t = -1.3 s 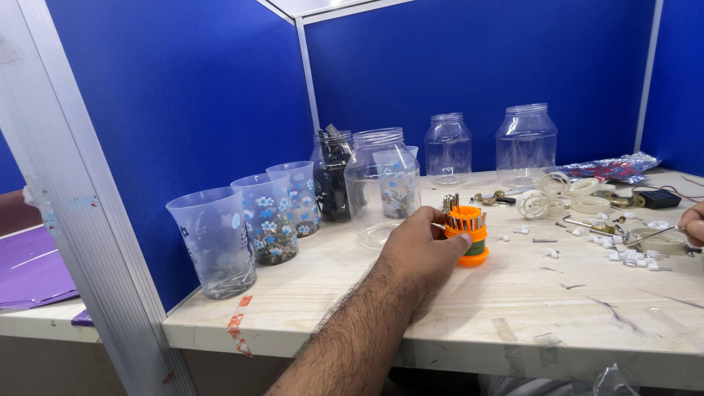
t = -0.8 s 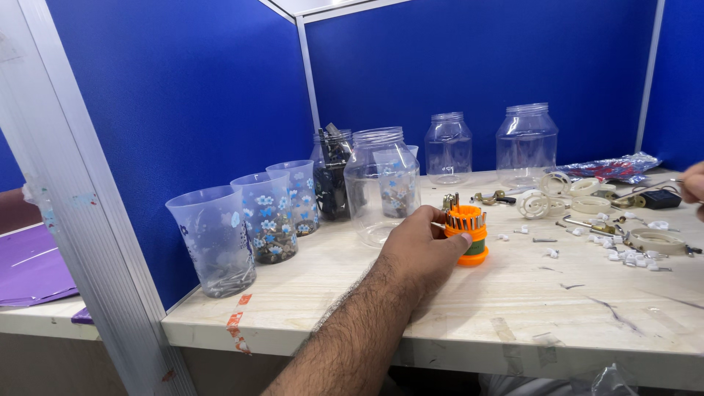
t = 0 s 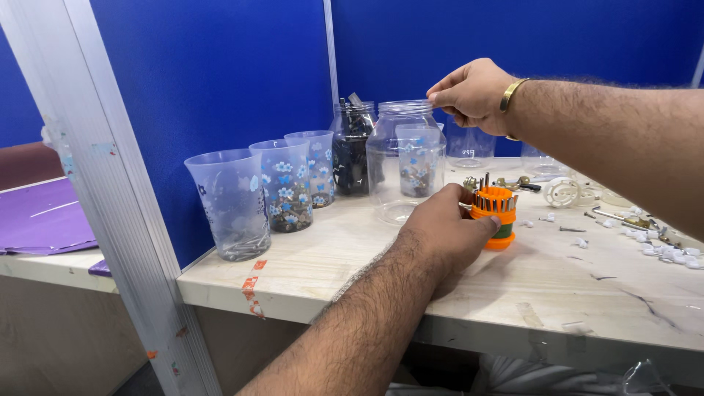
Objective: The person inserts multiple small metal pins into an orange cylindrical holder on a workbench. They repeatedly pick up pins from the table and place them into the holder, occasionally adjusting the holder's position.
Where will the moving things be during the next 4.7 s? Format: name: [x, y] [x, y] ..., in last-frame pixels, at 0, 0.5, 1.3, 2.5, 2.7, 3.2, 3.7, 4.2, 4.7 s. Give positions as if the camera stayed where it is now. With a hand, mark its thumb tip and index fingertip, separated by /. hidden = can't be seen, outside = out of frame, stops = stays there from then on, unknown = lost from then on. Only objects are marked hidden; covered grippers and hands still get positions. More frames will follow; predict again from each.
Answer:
small metal screwdriver bit: hidden hidden hidden hidden [591, 160] [520, 196] [515, 202] [510, 202] [506, 204]
white spoked plastic wheel: [561, 192] [561, 192] [560, 192] [471, 185] stops
left hand: [494, 224]/[471, 201] [493, 221]/[470, 199] [495, 223]/[475, 203] [491, 223]/[473, 205] [494, 223]/[473, 202] [514, 233]/[472, 213] [477, 227]/[461, 201] [483, 228]/[464, 200] [483, 230]/[466, 202]
right hand: [430, 99]/[430, 101] [450, 122]/[439, 113] [596, 195]/[587, 191] [605, 172]/[587, 169] [592, 150]/[577, 154] [528, 197]/[519, 194] [525, 195]/[513, 195] [523, 201]/[516, 197] [518, 205]/[504, 204]

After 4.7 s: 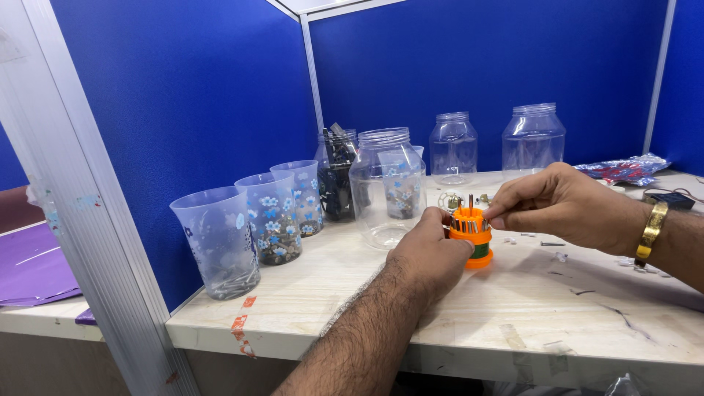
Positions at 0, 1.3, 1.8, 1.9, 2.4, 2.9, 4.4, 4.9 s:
orange cylindrical bit holder: [472, 238] [480, 239] [480, 243] stops
small metal screwdriver bit: [485, 221] [477, 206] stops
left hand: [464, 248]/[447, 221] [478, 250]/[456, 224] [479, 254]/[456, 229] [479, 255]/[456, 228] [479, 255]/[456, 233] [478, 255]/[456, 235] [479, 264]/[459, 234] [481, 266]/[461, 236]
right hand: [497, 221]/[484, 221] [479, 196]/[472, 199] [486, 197]/[477, 200] [484, 201]/[474, 202] [486, 199]/[477, 200] [486, 198]/[468, 193] [593, 192]/[580, 175] [584, 195]/[581, 181]

